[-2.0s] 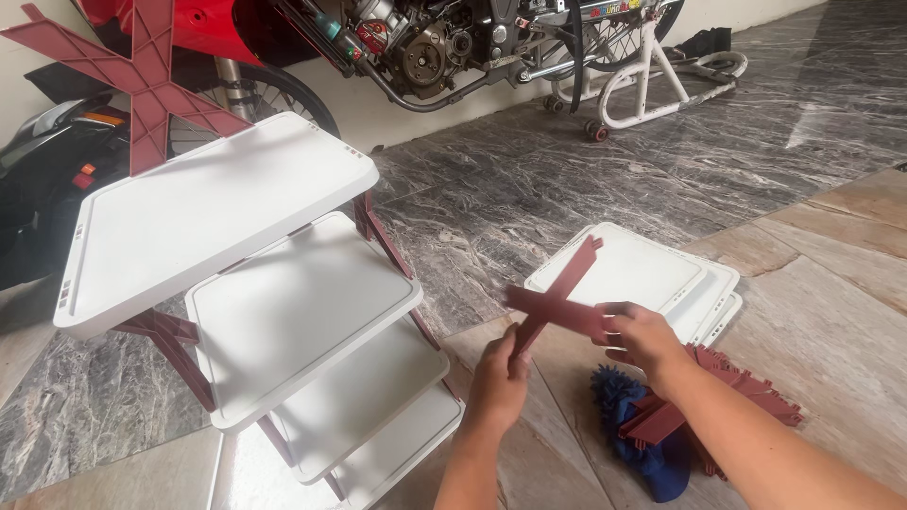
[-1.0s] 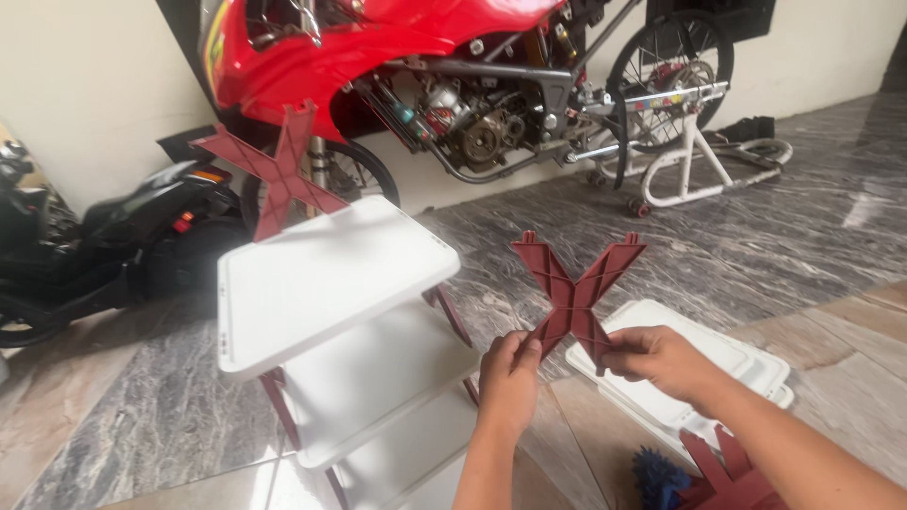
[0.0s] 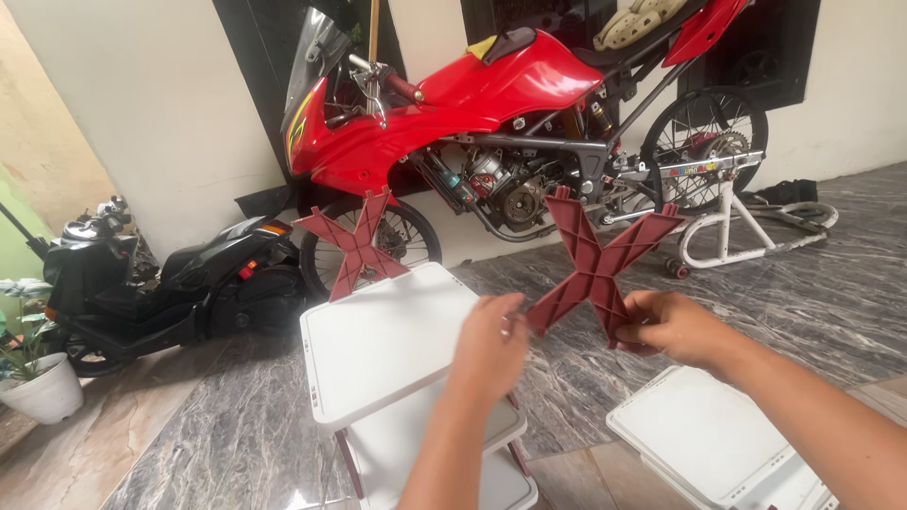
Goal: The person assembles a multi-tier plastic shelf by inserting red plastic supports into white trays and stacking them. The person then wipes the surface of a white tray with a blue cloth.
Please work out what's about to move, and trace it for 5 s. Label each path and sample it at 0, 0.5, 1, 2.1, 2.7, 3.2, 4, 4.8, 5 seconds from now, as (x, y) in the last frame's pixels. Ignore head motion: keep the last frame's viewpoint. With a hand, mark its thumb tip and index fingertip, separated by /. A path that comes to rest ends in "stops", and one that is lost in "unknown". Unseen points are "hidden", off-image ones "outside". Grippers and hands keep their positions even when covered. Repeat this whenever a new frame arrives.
red X-shaped plastic support: (594, 272) (558, 253) (524, 236) (477, 233) (473, 236) (478, 235) (472, 247) stops
left hand: (519, 320)/(519, 299) (452, 338)/(449, 334) (458, 324)/(442, 321) (459, 322)/(443, 330) (460, 320)/(444, 327) (462, 321)/(447, 328) (458, 309)/(443, 294) (438, 296)/(462, 271) (442, 292)/(461, 273)
right hand: (617, 328)/(612, 327) (583, 317)/(576, 308) (532, 301)/(536, 294) (497, 296)/(499, 284) (502, 298)/(507, 292) (506, 300)/(510, 296) (502, 309)/(506, 306) (507, 314)/(509, 318) (507, 314)/(510, 316)

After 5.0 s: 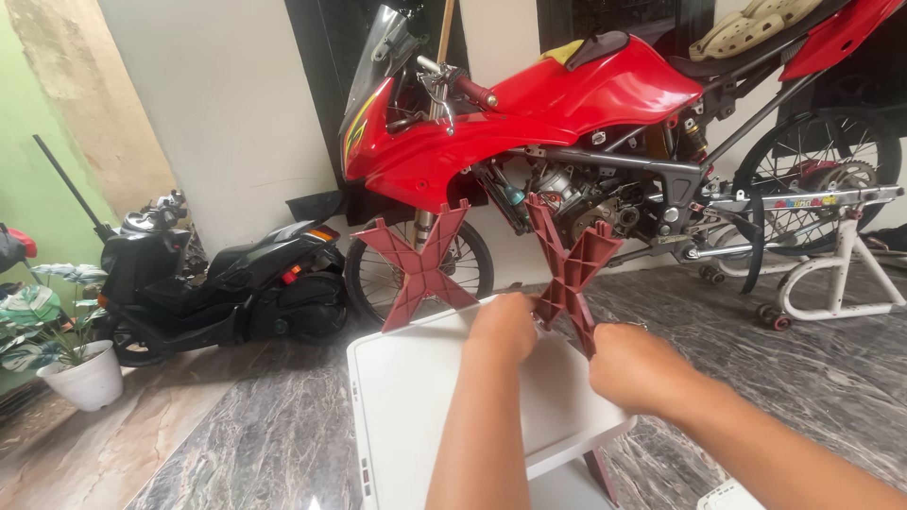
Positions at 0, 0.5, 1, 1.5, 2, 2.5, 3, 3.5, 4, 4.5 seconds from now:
left hand: (518, 326)/(541, 305) (519, 325)/(538, 309) (520, 326)/(536, 310) (521, 337)/(529, 324) (526, 337)/(533, 332) stops
right hand: (609, 366)/(609, 367) (609, 365)/(609, 362) (589, 348)/(594, 360) (554, 329)/(550, 309) (563, 296)/(546, 290) (559, 315)/(535, 303) (563, 279)/(548, 290) (589, 271)/(562, 188) (562, 263)/(557, 270) (582, 273)/(598, 280)

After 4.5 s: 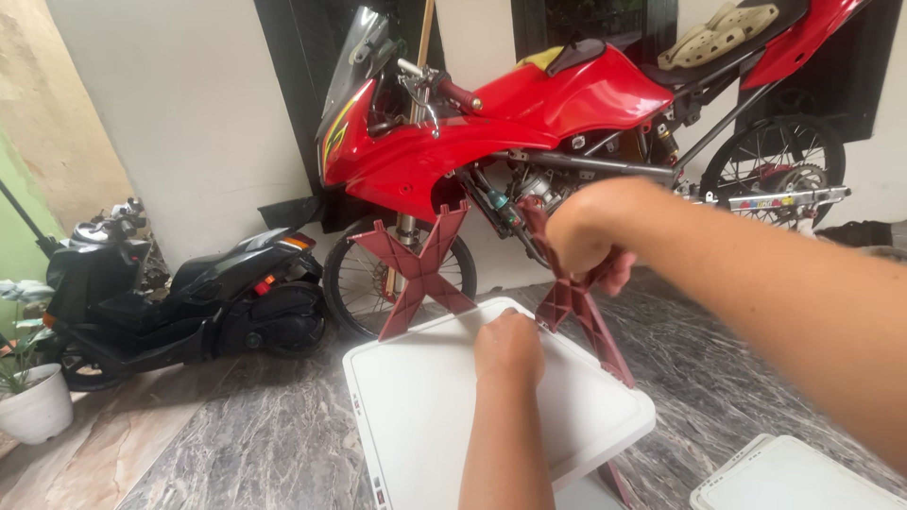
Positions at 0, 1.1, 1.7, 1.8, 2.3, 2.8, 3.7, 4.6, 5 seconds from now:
red X-shaped plastic support: (570, 283) (582, 305) (584, 319) (584, 316) (575, 327) (586, 329) (584, 327) (589, 328) (585, 338)
left hand: (523, 342)/(531, 337) (527, 338)/(536, 328) (531, 337)/(537, 339) (532, 336)/(536, 337) (529, 342)/(538, 347) (543, 359)/(538, 339) (537, 340)/(545, 342) (532, 343)/(549, 344) (529, 349)/(541, 352)
right hand: (590, 277)/(605, 284) (607, 296)/(619, 308) (608, 307)/(619, 317) (604, 307)/(612, 317) (569, 329)/(605, 335) (614, 323)/(617, 337) (628, 323)/(625, 339) (632, 322)/(638, 337) (613, 333)/(625, 341)

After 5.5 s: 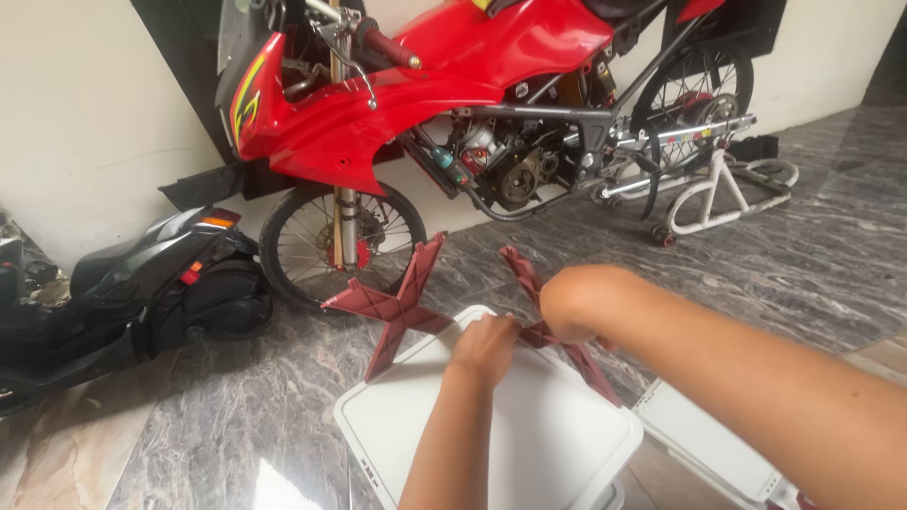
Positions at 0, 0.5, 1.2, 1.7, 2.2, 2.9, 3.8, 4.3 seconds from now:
red X-shaped plastic support: (556, 324) (565, 322) (561, 323) (547, 306) (558, 313) (564, 315) (563, 314) (568, 322)
left hand: (505, 331)/(511, 331) (529, 334)/(525, 334) (511, 341)/(513, 341) (574, 366)/(569, 367) (574, 365)/(575, 374) (546, 347)/(544, 337) (548, 335)/(549, 316) (530, 352)/(548, 324)
right hand: (586, 325)/(598, 337) (586, 324)/(592, 334) (582, 319)/(595, 331) (538, 235)/(569, 262) (604, 251)/(602, 272) (598, 256)/(584, 251) (587, 351)/(599, 352) (590, 355)/(579, 343)

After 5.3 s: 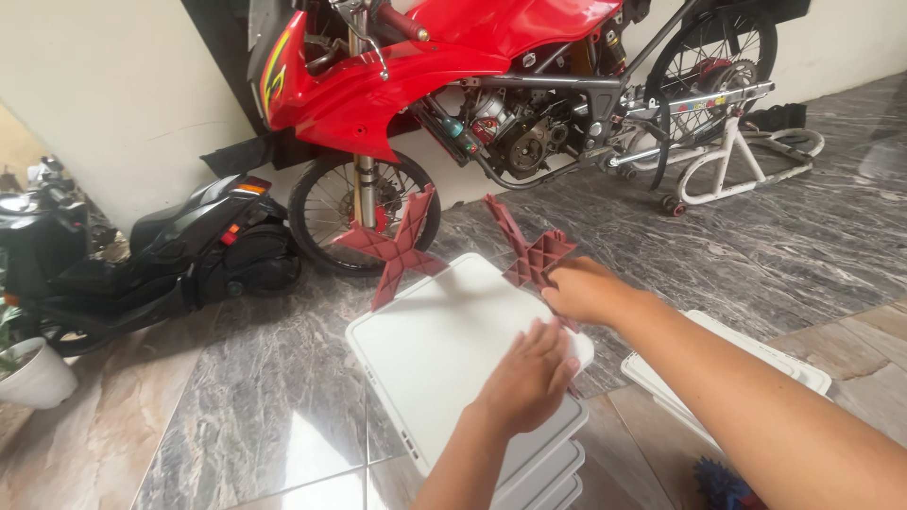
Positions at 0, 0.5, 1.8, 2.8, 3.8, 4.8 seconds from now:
left hand: (573, 362)/(564, 336) (535, 318)/(535, 317) (514, 334)/(506, 305) (451, 324)/(454, 319) (437, 314)/(440, 317) (427, 311)/(422, 303)
right hand: (549, 291)/(558, 292) (562, 305)/(558, 297) (564, 329)/(568, 325) (465, 303)/(464, 285) (454, 298)/(459, 286) (456, 292)/(446, 277)

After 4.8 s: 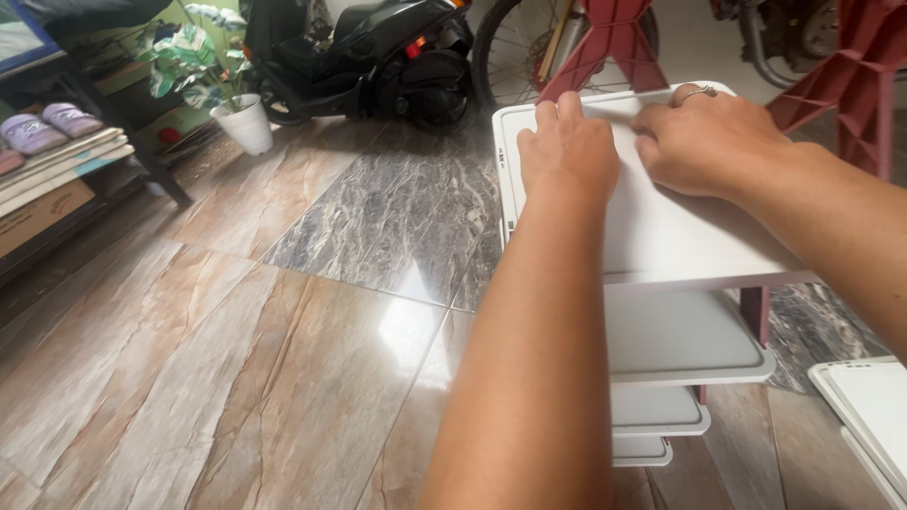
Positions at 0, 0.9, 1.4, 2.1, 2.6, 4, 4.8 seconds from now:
left hand: (592, 153)/(590, 144) (629, 179)/(604, 177) (762, 229)/(746, 189) outside outside outside outside
right hand: (648, 142)/(641, 122) (736, 188)/(729, 159) (811, 211)/(791, 190) outside outside outside outside

